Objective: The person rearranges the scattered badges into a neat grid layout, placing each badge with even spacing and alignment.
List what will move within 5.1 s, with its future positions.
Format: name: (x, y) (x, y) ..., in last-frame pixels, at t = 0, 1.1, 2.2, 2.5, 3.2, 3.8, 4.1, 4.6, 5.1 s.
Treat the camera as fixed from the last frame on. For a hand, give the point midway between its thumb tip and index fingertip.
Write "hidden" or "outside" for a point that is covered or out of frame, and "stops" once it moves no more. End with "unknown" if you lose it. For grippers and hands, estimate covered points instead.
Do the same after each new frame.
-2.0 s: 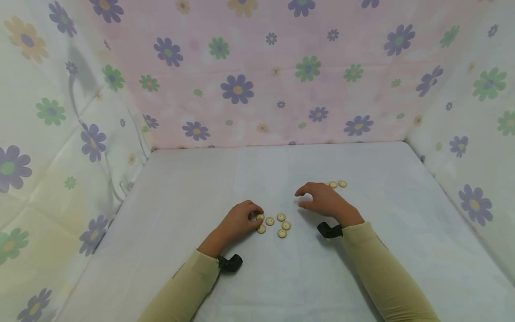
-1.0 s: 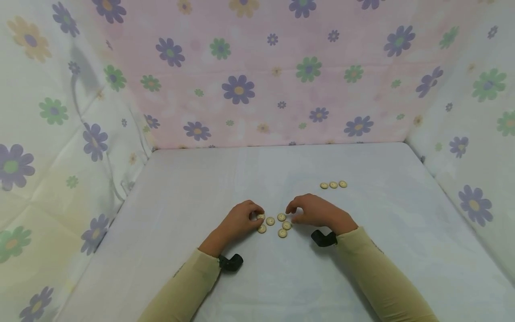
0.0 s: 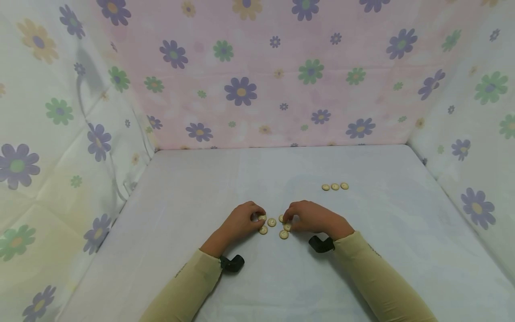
round cream badge: (287, 227) (288, 227) (291, 220) (294, 216) (302, 207) (308, 203) (312, 200) (318, 196) (321, 194)
right hand: (282, 227) (282, 229) (285, 221) (287, 217) (296, 208) (302, 204) (307, 201) (311, 197) (316, 194)

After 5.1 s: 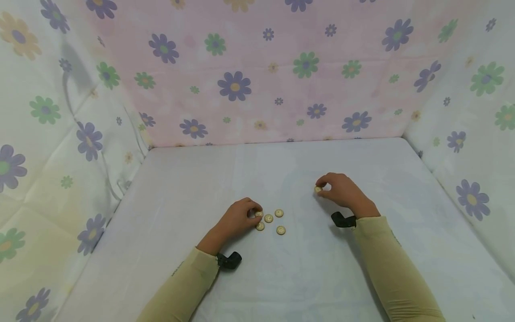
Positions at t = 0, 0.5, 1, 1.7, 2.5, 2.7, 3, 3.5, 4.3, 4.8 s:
right hand: (312, 190) (315, 189) (317, 188) (320, 190) (320, 191) (320, 191) (319, 189) (317, 188) (306, 193) (296, 199)

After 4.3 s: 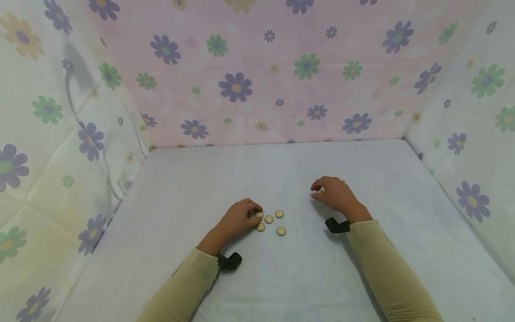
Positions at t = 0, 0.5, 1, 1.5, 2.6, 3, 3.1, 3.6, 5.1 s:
round cream badge: (281, 231) (281, 231) (281, 231) (281, 231) (281, 231) (280, 231) (280, 230) (280, 226) (294, 207)
right hand: (307, 194) (296, 200) (286, 208) (279, 217) (274, 232) (274, 233) (274, 233) (274, 229) (287, 208)

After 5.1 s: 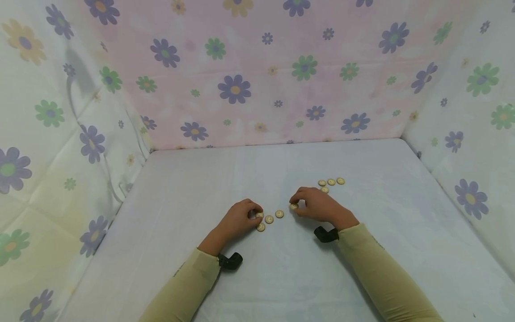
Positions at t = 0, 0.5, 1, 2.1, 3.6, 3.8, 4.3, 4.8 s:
round cream badge: (294, 207) (298, 203) (304, 198) (320, 188) (332, 187) stops
right hand: (287, 208) (291, 205) (298, 199) (313, 189) (325, 187) stops

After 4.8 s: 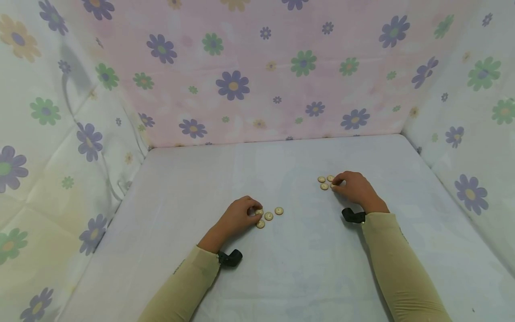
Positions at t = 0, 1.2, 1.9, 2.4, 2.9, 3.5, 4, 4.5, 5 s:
right hand: (328, 187) (324, 186) (313, 188) (304, 193) (297, 196) (290, 200) (286, 202) (281, 205) (276, 207)

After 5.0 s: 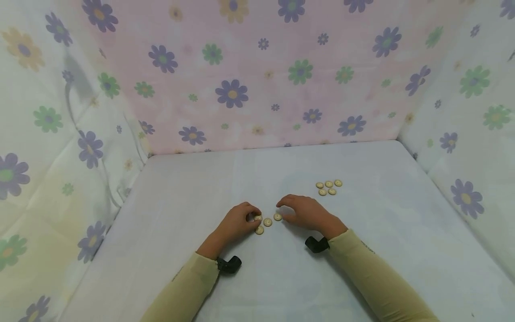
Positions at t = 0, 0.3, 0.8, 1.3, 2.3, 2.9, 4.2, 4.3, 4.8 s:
round cream badge: (278, 216) (278, 216) (278, 217) (279, 218) (281, 215) (288, 210) (303, 197) (304, 196) (311, 192)
right hand: (275, 212) (272, 215) (272, 219) (274, 220) (275, 217) (282, 212) (296, 197) (297, 196) (304, 193)

